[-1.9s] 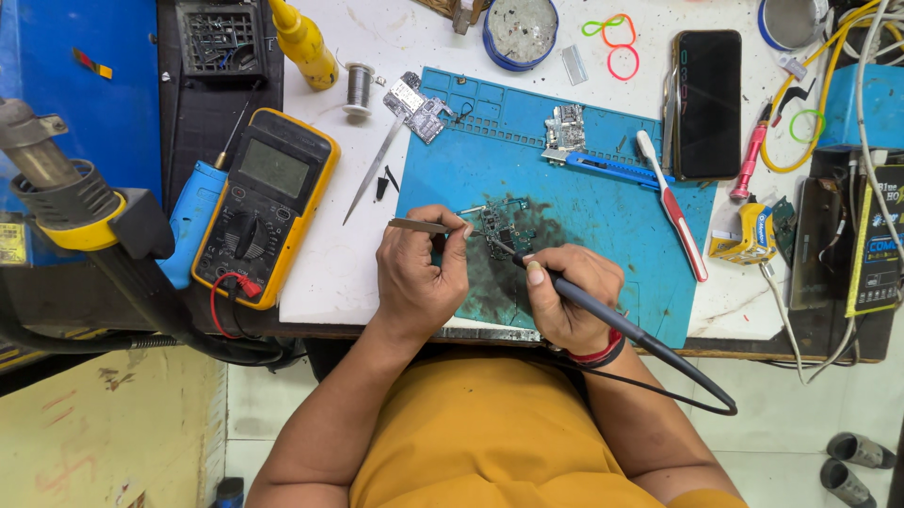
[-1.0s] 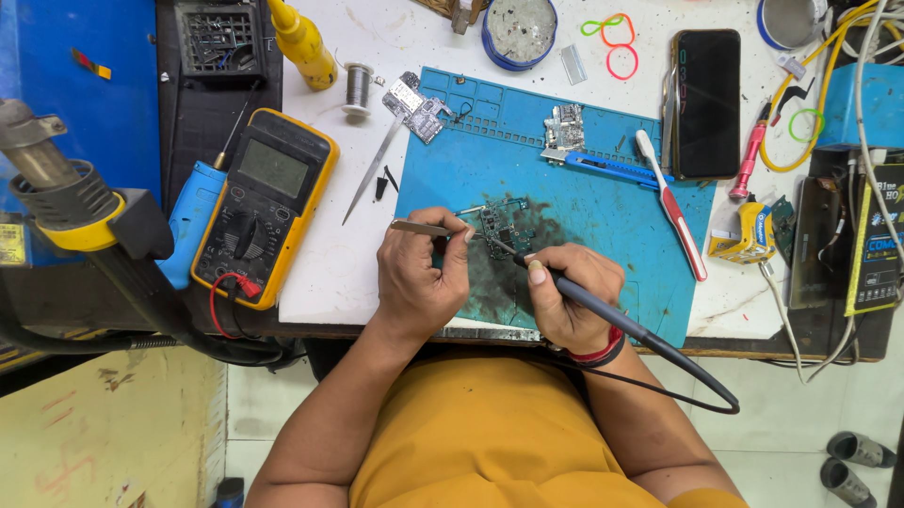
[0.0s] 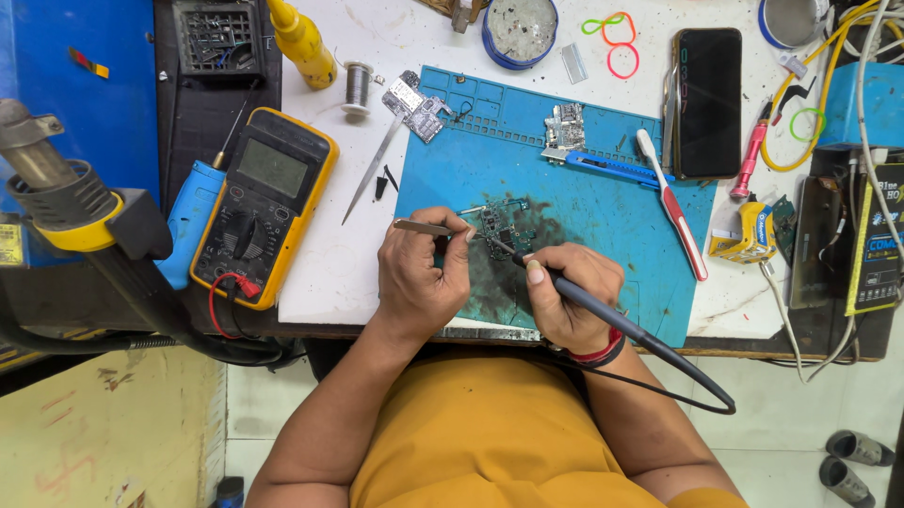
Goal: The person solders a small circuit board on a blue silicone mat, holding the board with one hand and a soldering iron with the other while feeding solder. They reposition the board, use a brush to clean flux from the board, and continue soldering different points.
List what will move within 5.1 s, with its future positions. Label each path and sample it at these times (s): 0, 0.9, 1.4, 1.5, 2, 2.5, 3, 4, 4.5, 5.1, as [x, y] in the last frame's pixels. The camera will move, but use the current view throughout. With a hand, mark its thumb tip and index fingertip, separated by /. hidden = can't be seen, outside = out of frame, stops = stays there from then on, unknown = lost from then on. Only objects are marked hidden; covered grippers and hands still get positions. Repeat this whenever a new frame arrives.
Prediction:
dark gray soldering iron: [592, 303] [590, 304] [590, 303] [590, 303] [593, 303] [593, 304] [555, 294] [574, 274] [603, 304] [596, 303]
small dark green circuit board: [501, 226] [501, 226] [501, 226] [501, 226] [501, 226] [501, 226] [505, 229] [500, 244] stops
right hand: [532, 261]/[535, 262] [530, 261]/[534, 260] [530, 261]/[533, 260] [530, 261]/[534, 260] [533, 261]/[536, 263] [533, 260]/[537, 264] [527, 260]/[529, 227] [544, 243]/[580, 218] [542, 265]/[546, 264] [535, 264]/[541, 263]

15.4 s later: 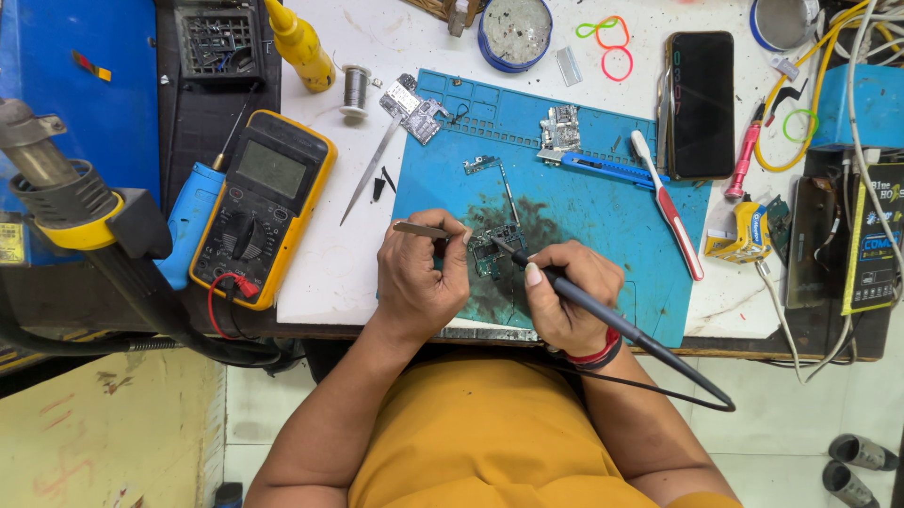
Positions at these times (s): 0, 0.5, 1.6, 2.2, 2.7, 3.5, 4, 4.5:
dark gray soldering iron: [592, 303] [565, 294] [562, 178] [716, 119] [637, 199] [621, 192] stops
metal tweezers: [438, 233] [432, 226] [394, 185] [403, 143] [440, 137] [449, 130] stops
small dark green circuit board: [494, 243] [494, 243] [482, 205] stops
left hand: [465, 232]/[456, 230] [462, 225]/[449, 222] [417, 180]/[403, 173] [435, 142]/[424, 136] [462, 150]/[458, 137] [471, 150]/[462, 134] stops
right hand: [533, 262]/[539, 263] [534, 248]/[532, 226] [526, 165]/[546, 125] [684, 115]/[647, 127] [545, 186]/[552, 196] [533, 184]/[540, 192] stops

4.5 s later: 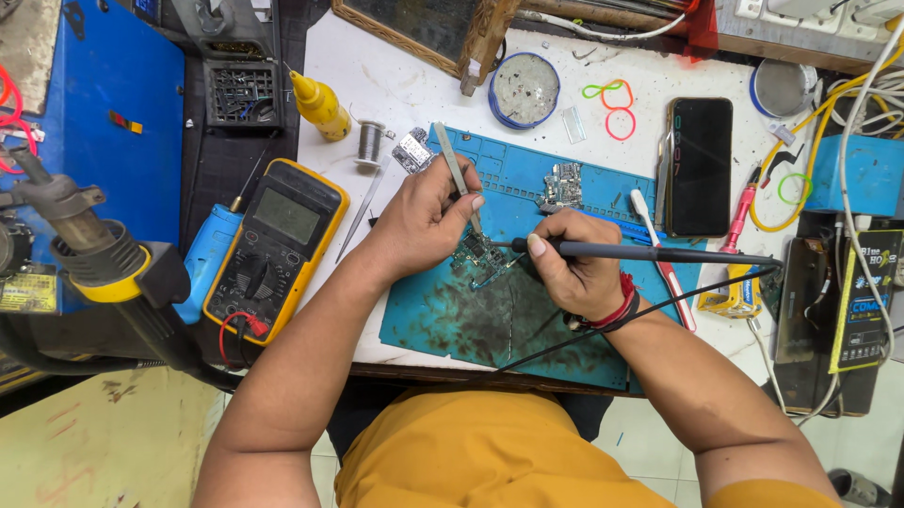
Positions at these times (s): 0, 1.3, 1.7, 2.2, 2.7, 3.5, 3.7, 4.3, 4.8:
metal tweezers: [459, 179] [457, 178] [457, 179] [457, 178] [457, 177] [458, 178] [457, 179] [457, 178] [467, 157]
left hand: [477, 202]/[470, 185] [475, 197]/[470, 183] [476, 197]/[470, 183] [478, 197]/[470, 183] [478, 199]/[470, 184] [476, 198]/[471, 183] [476, 198]/[470, 182] [476, 198]/[468, 183] [485, 179]/[478, 165]

